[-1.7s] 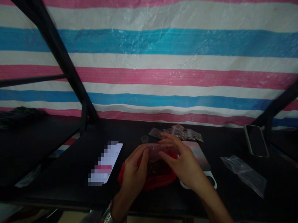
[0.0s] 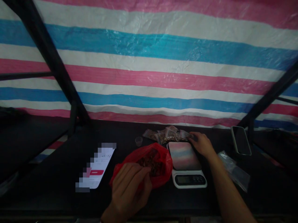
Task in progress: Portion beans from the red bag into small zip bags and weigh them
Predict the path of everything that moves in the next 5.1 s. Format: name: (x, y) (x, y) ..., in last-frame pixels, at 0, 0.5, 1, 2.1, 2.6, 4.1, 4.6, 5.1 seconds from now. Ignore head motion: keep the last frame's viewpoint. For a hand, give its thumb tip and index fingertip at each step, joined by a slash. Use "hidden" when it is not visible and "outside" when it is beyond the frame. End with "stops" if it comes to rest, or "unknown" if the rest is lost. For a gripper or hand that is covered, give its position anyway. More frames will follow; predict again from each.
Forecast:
small zip bag of beans: (186, 135) (170, 141) (156, 162) (154, 155) (144, 156) hidden (222, 160) (222, 160)
small zip bag of beans: hidden hidden hidden hidden hidden hidden (169, 134) (153, 146)
left hand: (144, 169)/(152, 170) (147, 159)/(153, 157) (158, 157)/(154, 167) (144, 157)/(143, 157) (142, 151)/(145, 148) (143, 162)/(148, 158) (145, 167)/(153, 164) (149, 153)/(149, 153)
right hand: (190, 137)/(189, 133) (181, 139)/(180, 141) (162, 163)/(159, 161) (162, 145)/(164, 140) (155, 153)/(148, 139) unknown

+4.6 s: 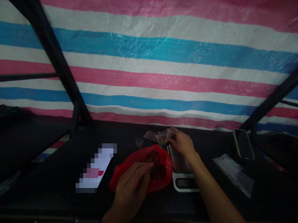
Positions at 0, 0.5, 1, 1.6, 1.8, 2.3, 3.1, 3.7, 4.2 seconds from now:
small zip bag of beans: (169, 136) (154, 148) (151, 159) (152, 154) (156, 157) (155, 155) (153, 157) stops
left hand: (145, 169)/(153, 166) (150, 155)/(149, 155) (152, 157)/(151, 161) (154, 158)/(152, 164) (155, 156)/(153, 165) (147, 155)/(147, 155) (145, 156)/(151, 153) (144, 158)/(149, 155) (142, 157)/(147, 157)
right hand: (170, 138)/(171, 137) (160, 152)/(158, 154) (156, 164)/(151, 163) (157, 158)/(157, 164) (162, 153)/(163, 158) (160, 146)/(160, 144) (160, 154)/(151, 146) (161, 150)/(155, 147) (162, 148)/(156, 146)

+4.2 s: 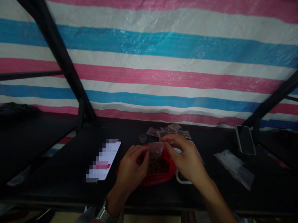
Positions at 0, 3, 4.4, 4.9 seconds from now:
small zip bag of beans: (156, 149) (213, 142) (153, 155) (151, 155)
left hand: (147, 151)/(151, 151) (141, 155)/(146, 151) stops
right hand: (166, 143)/(160, 141) (217, 136)/(215, 138) (154, 151)/(151, 153) (153, 153)/(150, 155)

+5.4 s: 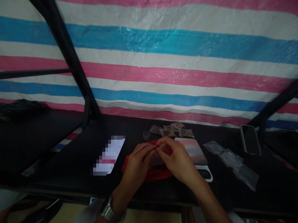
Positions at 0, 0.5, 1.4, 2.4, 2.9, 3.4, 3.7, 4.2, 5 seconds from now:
small zip bag of beans: (158, 155) (157, 149) (181, 144) (183, 163) (233, 131) hidden hidden hidden hidden
small zip bag of beans: (187, 133) (187, 133) (187, 133) (187, 133) (187, 133) (187, 133) (184, 131) (178, 146) (165, 148)
left hand: (152, 150)/(158, 146) (149, 149)/(155, 145) (136, 160)/(130, 147) (147, 160)/(155, 142) (164, 167)/(162, 140) (185, 198)/(196, 197) (168, 192)/(183, 192) (173, 154)/(173, 153) (166, 148)/(164, 157)
right hand: (159, 148)/(155, 146) (160, 143)/(152, 136) (178, 139)/(177, 132) (175, 148)/(167, 140) (218, 136)/(213, 134) (218, 138)/(212, 134) (185, 133)/(184, 130) (183, 145)/(182, 143) (167, 149)/(167, 155)

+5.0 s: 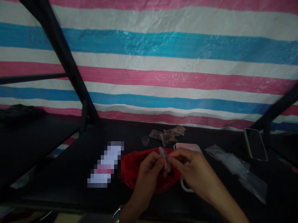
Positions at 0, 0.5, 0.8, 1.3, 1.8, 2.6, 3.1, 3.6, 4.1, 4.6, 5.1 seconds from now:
small zip bag of beans: (165, 160) (156, 165) (154, 161) (159, 153) (163, 148) (154, 157) (156, 155) (158, 157) (165, 149) (234, 158) hidden
left hand: (166, 157)/(164, 167) (161, 168)/(160, 174) (162, 167)/(162, 173) (158, 151)/(158, 156) (144, 155)/(147, 147) (148, 153)/(152, 144) (150, 157)/(157, 152) (150, 158)/(157, 155) (151, 153)/(153, 147) (147, 158)/(150, 153) (154, 168)/(164, 166)
right hand: (167, 158)/(167, 165) (159, 162)/(158, 168) (156, 162)/(157, 170) (168, 150)/(168, 147) (166, 148)/(170, 140) (161, 158)/(155, 156) (162, 155)/(157, 157) (161, 156)/(157, 157) (171, 148)/(169, 145) (236, 157)/(239, 147) (189, 136)/(184, 135)

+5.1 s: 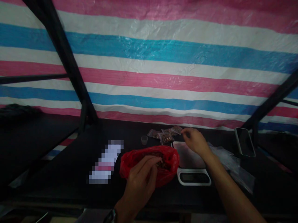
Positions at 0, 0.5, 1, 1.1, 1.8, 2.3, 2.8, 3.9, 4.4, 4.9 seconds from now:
small zip bag of beans: (166, 138) (164, 134) (167, 140) (162, 149) (157, 147) (161, 141) (159, 145) (219, 145) hidden hidden
left hand: (153, 163)/(162, 160) (155, 170)/(161, 167) (153, 164)/(158, 167) (155, 155)/(158, 156) (153, 148)/(153, 156) (147, 151)/(153, 150) (142, 157)/(146, 161) (144, 153)/(148, 150) (145, 154)/(151, 152) (151, 158)/(159, 157)
right hand: (185, 134)/(180, 134) (164, 131)/(165, 137) (164, 136)/(166, 143) (158, 144)/(162, 152) (161, 146)/(164, 154) (163, 138)/(166, 135) (158, 145)/(162, 139) (222, 138)/(219, 138) (201, 137)/(197, 136) (178, 127)/(177, 130)

